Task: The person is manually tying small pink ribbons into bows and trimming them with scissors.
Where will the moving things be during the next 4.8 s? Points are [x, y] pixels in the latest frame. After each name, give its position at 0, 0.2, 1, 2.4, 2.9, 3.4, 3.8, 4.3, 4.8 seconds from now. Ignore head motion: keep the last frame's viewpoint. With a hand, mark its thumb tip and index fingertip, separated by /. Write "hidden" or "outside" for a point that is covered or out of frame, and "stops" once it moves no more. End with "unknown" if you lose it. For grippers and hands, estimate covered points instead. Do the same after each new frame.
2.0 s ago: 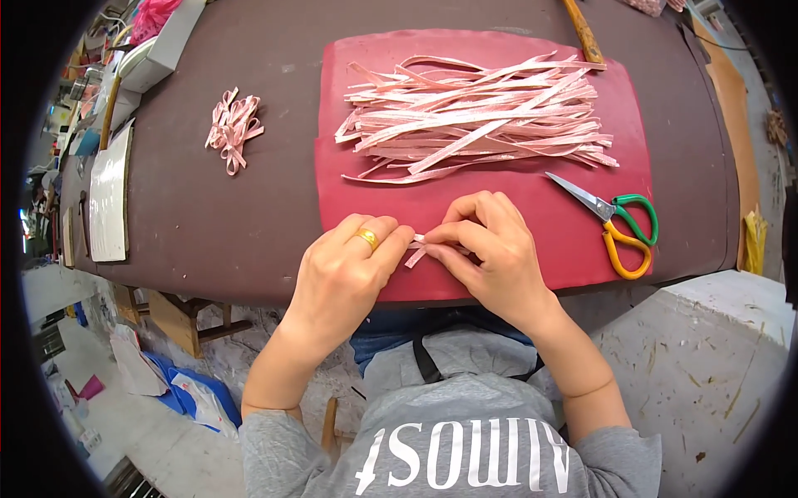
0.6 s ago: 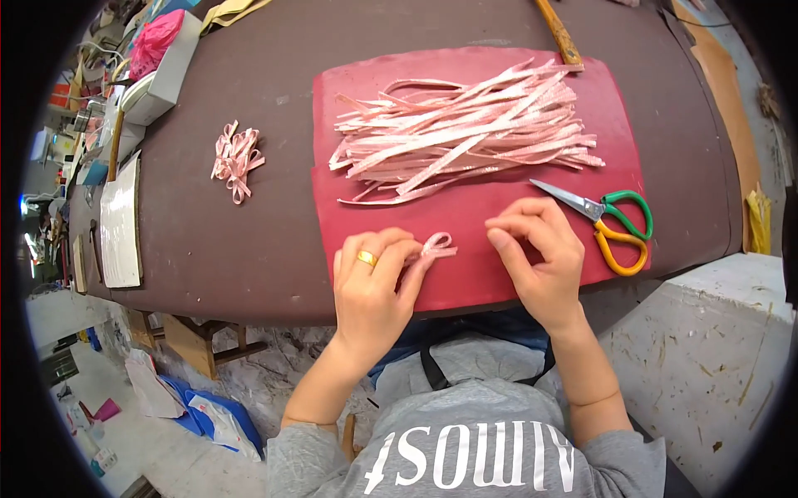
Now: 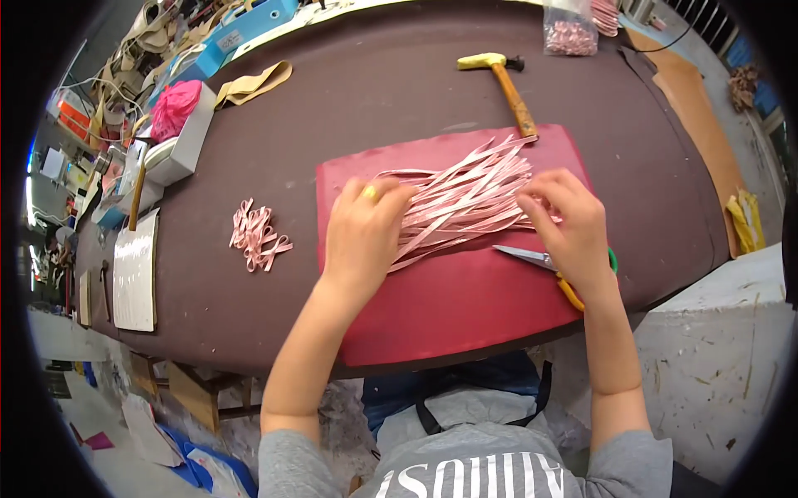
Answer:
pink ribbon: hidden hidden [456, 134] [458, 323] [455, 312] [447, 305] [423, 293] [429, 320] [460, 317]
left hand: [403, 206]/[410, 188] [410, 171]/[414, 164] [395, 173]/[394, 162] [445, 326]/[451, 317] [446, 320]/[450, 303] [441, 307]/[440, 288] [417, 294]/[382, 259] [418, 316]/[382, 269] [447, 342]/[419, 304]
right hand: [527, 202]/[524, 195] [522, 188]/[518, 182] [532, 124]/[525, 113] [468, 326]/[460, 305] [464, 316]/[465, 296] [468, 303]/[467, 285] [465, 304]/[461, 289] [480, 313]/[473, 305] [474, 304]/[472, 289]

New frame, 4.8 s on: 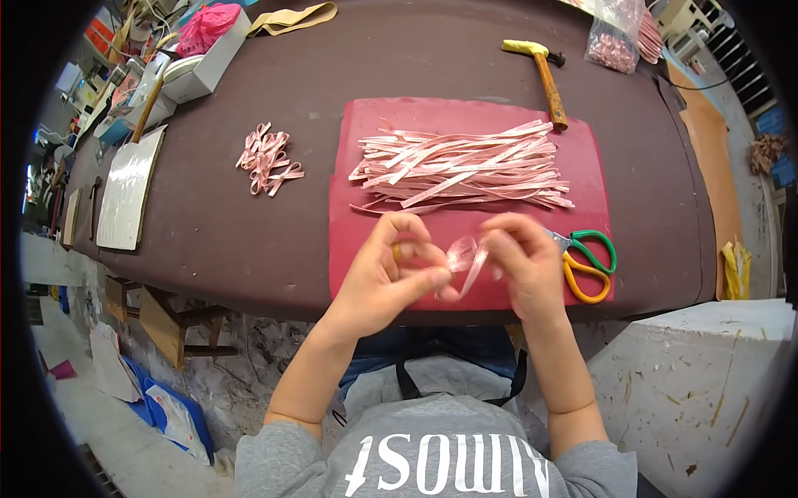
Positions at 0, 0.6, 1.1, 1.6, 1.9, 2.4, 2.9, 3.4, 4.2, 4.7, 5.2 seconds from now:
pink ribbon: [463, 261] [427, 258] [438, 256] [421, 251] [421, 269] [403, 313] [407, 349] [433, 358] [439, 341] [435, 343] [434, 350]
left hand: [446, 284]/[425, 240] [415, 264]/[391, 233] [426, 277]/[417, 232] [415, 260]/[418, 243] [410, 277]/[414, 257] [397, 322]/[398, 303] [402, 356]/[404, 332] [424, 371]/[434, 351] [436, 352]/[437, 333] [429, 350]/[430, 339] [430, 358]/[433, 346]
right hand: [477, 253]/[478, 236] [490, 265]/[491, 250] [450, 264]/[445, 258] [438, 284]/[423, 272] [431, 310]/[416, 300] [400, 345]/[393, 342] [410, 380]/[408, 380] [439, 372]/[442, 372] [449, 350]/[450, 347] [449, 346]/[451, 347] [440, 337]/[443, 335]

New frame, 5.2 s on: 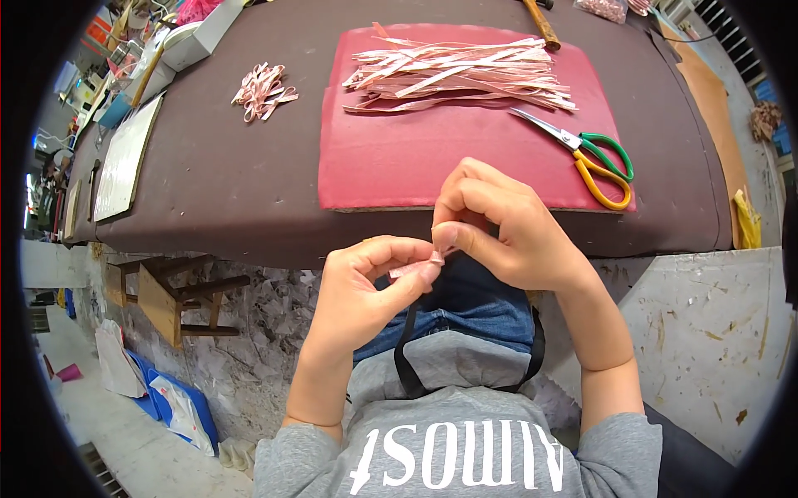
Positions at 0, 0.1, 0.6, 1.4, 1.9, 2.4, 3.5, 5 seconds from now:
pink ribbon: [435, 258] [442, 255] [422, 221] [447, 193] [459, 181] [446, 180] [459, 179] [472, 176]
left hand: [431, 271]/[434, 254] [436, 274]/[440, 256] [407, 225]/[411, 211] [433, 194]/[441, 199] [433, 192]/[428, 197] [426, 196]/[424, 197] [445, 194]/[451, 173] [452, 187]/[464, 164]
right hand: [441, 238]/[445, 234] [438, 234]/[440, 228] [430, 239]/[429, 232] [461, 199]/[460, 197] [485, 185]/[487, 181] [469, 189]/[465, 176] [495, 177]/[497, 165] [492, 182]/[500, 176]

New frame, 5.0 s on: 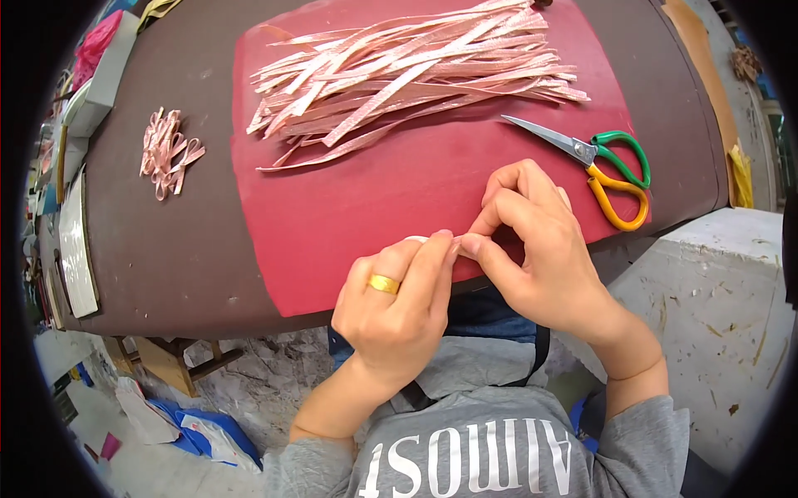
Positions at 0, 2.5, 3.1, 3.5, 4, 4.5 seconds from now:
left hand: [429, 256]/[441, 235] [447, 261]/[438, 240] [414, 270]/[418, 253] [427, 254]/[444, 243] [424, 256]/[431, 240] [441, 248]/[441, 235]
right hand: [479, 246]/[490, 241] [455, 279]/[454, 260] [493, 239]/[494, 222] [470, 227]/[475, 217] [508, 219]/[512, 206] [476, 215]/[481, 216]

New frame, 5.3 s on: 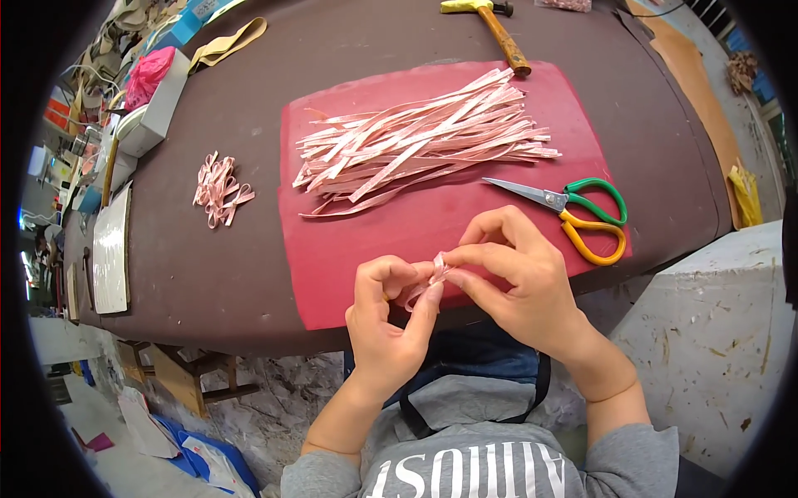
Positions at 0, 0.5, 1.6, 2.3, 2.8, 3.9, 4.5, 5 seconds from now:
pink ribbon: [438, 274] [436, 277] [419, 296] [449, 286] [434, 284] [332, 329] [336, 410] [322, 411]
scissors with green and yellow handles: [559, 203] [559, 203] [559, 203] [559, 203] [559, 203] [571, 214] [401, 389] [397, 379]
left hand: [440, 292]/[415, 269] [433, 294]/[407, 263] [404, 309]/[406, 299] [433, 302]/[428, 293] [420, 283]/[425, 263] [329, 322]/[337, 302] [340, 401]/[343, 390] [319, 408]/[316, 391]
right hand: [460, 275]/[456, 264] [505, 275]/[514, 286] [435, 294]/[440, 287] [481, 290]/[480, 264] [445, 290]/[442, 280] [606, 250]/[594, 219] [430, 454]/[409, 382] [430, 447]/[406, 391]

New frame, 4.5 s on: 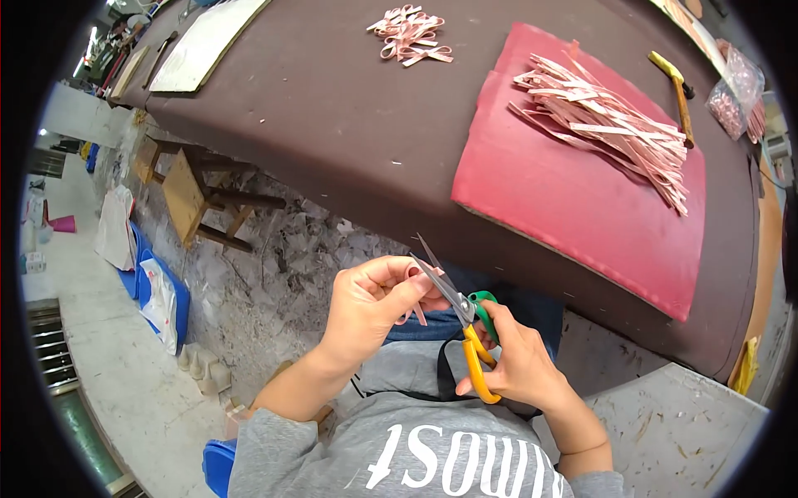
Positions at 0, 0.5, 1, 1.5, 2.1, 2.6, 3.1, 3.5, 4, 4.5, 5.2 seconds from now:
pink ribbon: [413, 293] [364, 290] [360, 270] [351, 269] [560, 172] [554, 168] [547, 175] [550, 177] [545, 199] [557, 202] [548, 196]
scissors with green and yellow handles: [464, 310] [447, 302] [434, 310] [427, 306] [649, 232] [662, 236] stops
left hand: [426, 284]/[434, 273] [364, 285]/[369, 266] [371, 279]/[354, 235] [356, 271]/[340, 239] [532, 177]/[556, 164] [528, 178]/[546, 165] [493, 156]/[511, 143] [534, 183]/[536, 167] [518, 197]/[528, 177] [531, 206]/[549, 199] [524, 197]/[550, 179]
right hand: [449, 393]/[476, 308] [439, 388]/[445, 319] [417, 388]/[435, 314] [421, 376]/[433, 316] [669, 276]/[679, 247] [579, 189]/[586, 173] [607, 203]/[610, 200] [634, 238]/[637, 235] [637, 243]/[641, 236] [561, 222]/[571, 223] [581, 234]/[587, 224]

